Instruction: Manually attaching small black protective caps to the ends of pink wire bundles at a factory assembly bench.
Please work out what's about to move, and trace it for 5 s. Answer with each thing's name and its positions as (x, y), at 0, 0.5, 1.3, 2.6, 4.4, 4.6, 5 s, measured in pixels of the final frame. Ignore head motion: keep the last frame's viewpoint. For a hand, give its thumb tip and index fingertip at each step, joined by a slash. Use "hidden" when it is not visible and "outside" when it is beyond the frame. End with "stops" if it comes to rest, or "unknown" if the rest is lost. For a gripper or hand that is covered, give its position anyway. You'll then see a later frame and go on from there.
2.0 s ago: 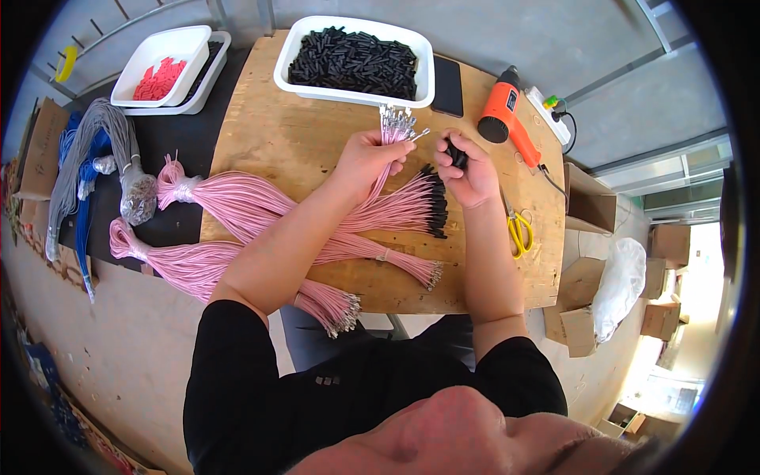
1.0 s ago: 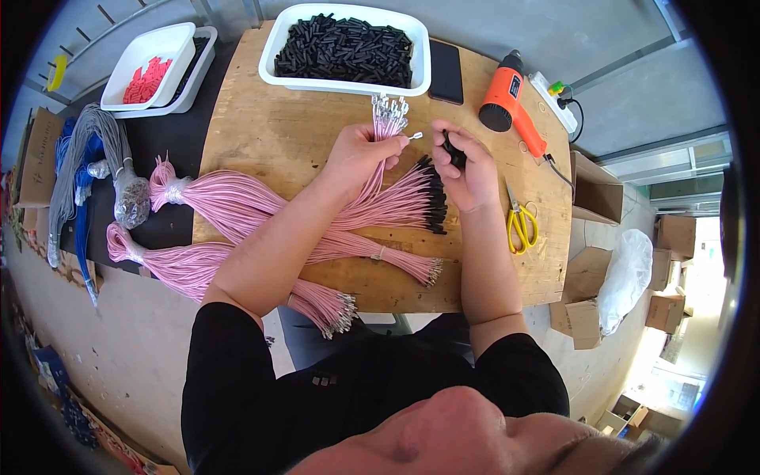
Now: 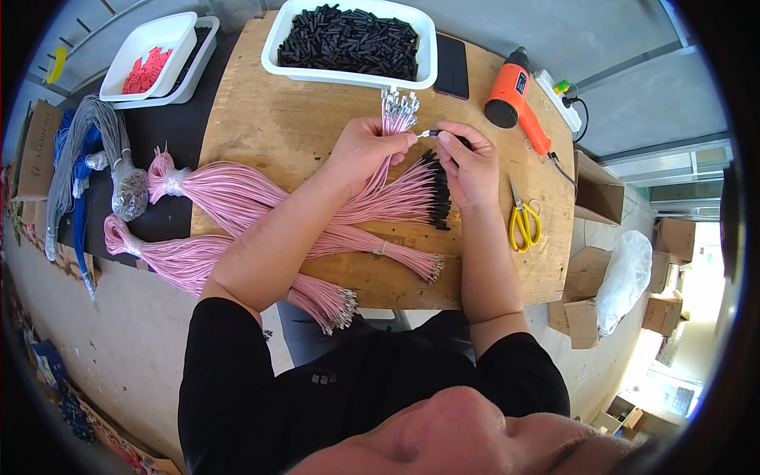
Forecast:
handful of black caps: (463, 144) (463, 145) (459, 152) (475, 149) (460, 158) (458, 159) (464, 146)
right hand: (443, 137)/(440, 126) (446, 135)/(442, 127) (460, 128)/(447, 130) (474, 126)/(464, 121) (457, 131)/(448, 118) (448, 136)/(444, 124) (444, 139)/(441, 127)

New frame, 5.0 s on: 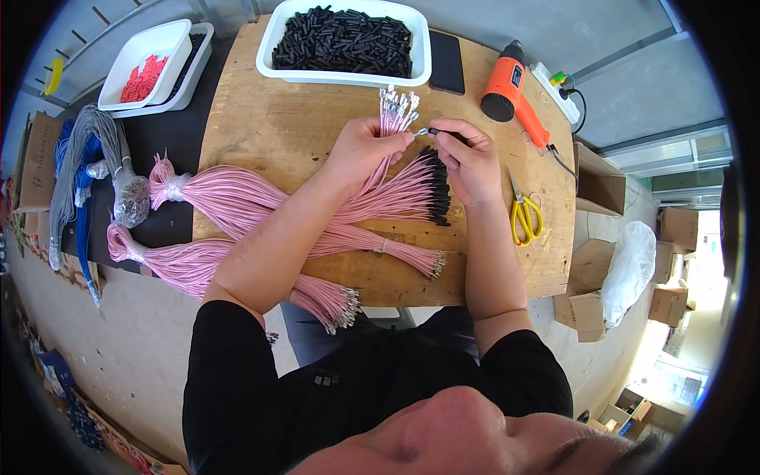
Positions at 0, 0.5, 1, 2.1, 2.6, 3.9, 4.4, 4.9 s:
right hand: (441, 136)/(437, 123) (440, 136)/(438, 126) (439, 139)/(439, 128) (451, 129)/(438, 132) (450, 129)/(442, 131) (460, 126)/(450, 111) (462, 126)/(449, 124) (445, 134)/(439, 125)

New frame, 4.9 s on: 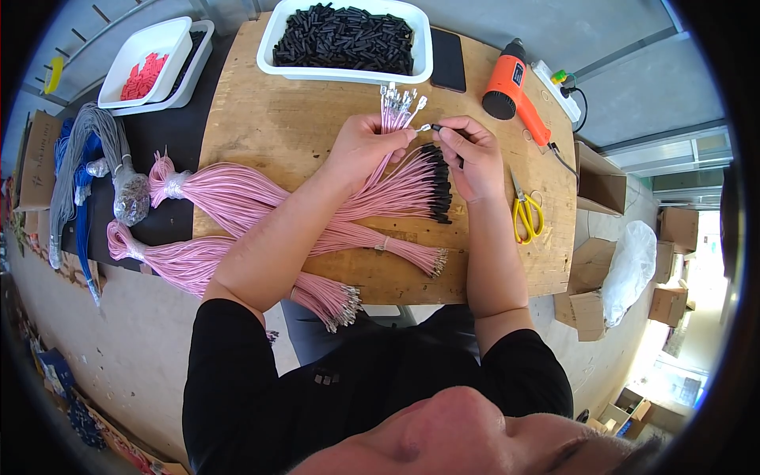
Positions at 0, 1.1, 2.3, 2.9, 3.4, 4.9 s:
pink wire bundle with metal terminals: (393, 122) (396, 125) (399, 128) (401, 129) (405, 134) (392, 122)
left hand: (412, 135)/(409, 136) (413, 141)/(412, 141) (415, 145)/(416, 146) (414, 145)/(417, 145) (419, 150)/(419, 146) (411, 134)/(409, 135)
right hand: (445, 131)/(440, 122) (444, 130)/(441, 125) (454, 126)/(442, 131) (459, 122)/(447, 126) (451, 125)/(445, 118) (450, 128)/(441, 120)

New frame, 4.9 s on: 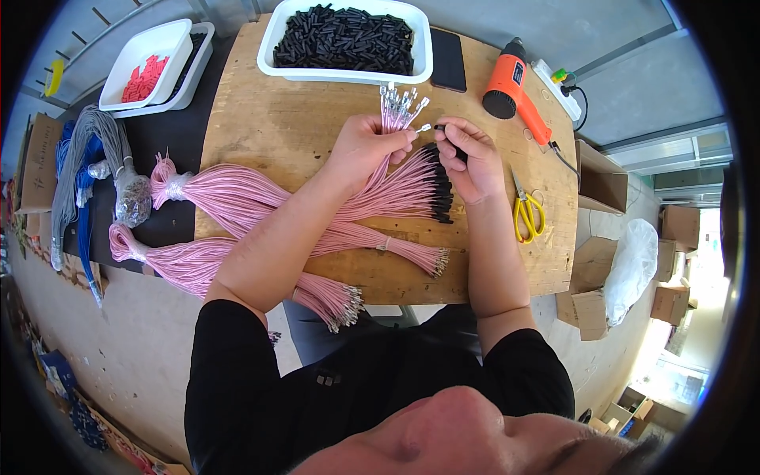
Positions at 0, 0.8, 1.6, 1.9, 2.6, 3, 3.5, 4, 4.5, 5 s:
left hand: (412, 134)/(411, 136) (415, 141)/(413, 141) (415, 142)/(414, 141) (415, 143)/(415, 143) (415, 140)/(413, 141) (415, 145)/(415, 146) (415, 145)/(415, 146) (415, 144)/(415, 147) (417, 146)/(418, 138) (418, 150)/(417, 143)
right hand: (451, 128)/(443, 120) (446, 133)/(443, 121) (446, 132)/(442, 120) (445, 133)/(441, 124) (459, 123)/(446, 119) (457, 124)/(442, 127) (450, 127)/(440, 130) (451, 128)/(439, 131) (467, 120)/(459, 118) (450, 127)/(451, 125)

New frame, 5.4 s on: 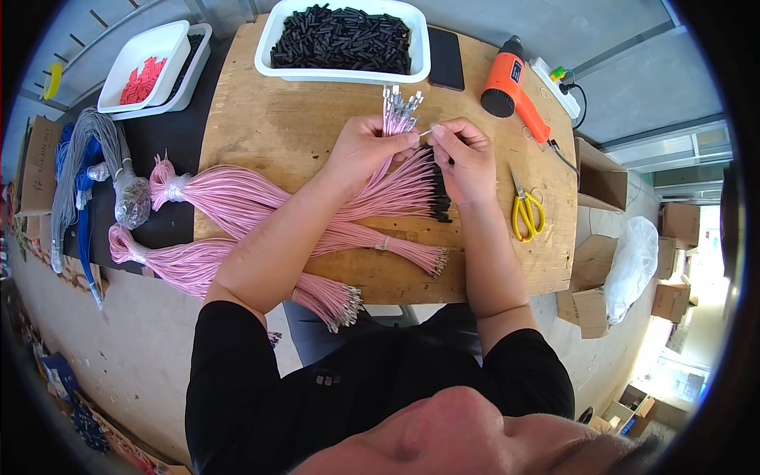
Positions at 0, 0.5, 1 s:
handful of black caps: (452, 157) (473, 133) (461, 140)
right hand: (439, 130)/(439, 129) (476, 118)/(468, 111) (460, 120)/(452, 111)

